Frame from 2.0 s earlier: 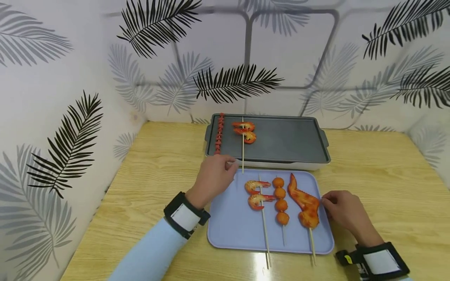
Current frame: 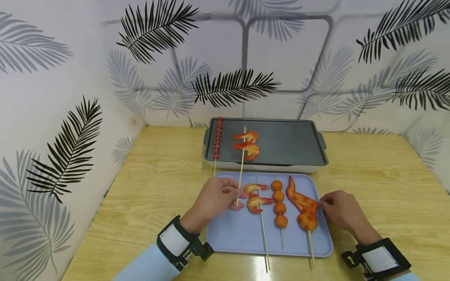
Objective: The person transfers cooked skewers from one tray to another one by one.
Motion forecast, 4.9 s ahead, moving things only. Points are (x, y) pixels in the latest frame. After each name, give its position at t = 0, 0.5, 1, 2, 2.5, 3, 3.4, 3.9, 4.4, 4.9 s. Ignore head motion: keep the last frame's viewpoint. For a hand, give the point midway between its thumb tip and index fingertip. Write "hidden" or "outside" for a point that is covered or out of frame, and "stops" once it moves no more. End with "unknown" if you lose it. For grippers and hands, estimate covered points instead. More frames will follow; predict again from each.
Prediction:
shrimp skewer: (245, 151) (252, 169) (246, 191) (235, 201) stops
left hand: (240, 186) (245, 216) (240, 240) (236, 239) (241, 239) (241, 236) (242, 236) (240, 231) (217, 177) (214, 165)

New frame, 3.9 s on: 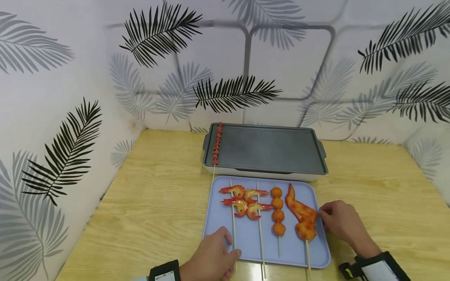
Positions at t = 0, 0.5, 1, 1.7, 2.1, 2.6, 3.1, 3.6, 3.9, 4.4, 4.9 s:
skewer of small red meat pieces: (217, 150) (217, 150) (217, 150) (218, 150) (218, 149) (216, 170) (213, 199) (214, 214) (213, 219) stops
left hand: (237, 239) (216, 182) (213, 171) (219, 169) (218, 173) (216, 199) (212, 230) (212, 248) (212, 252) (213, 252) (210, 246)

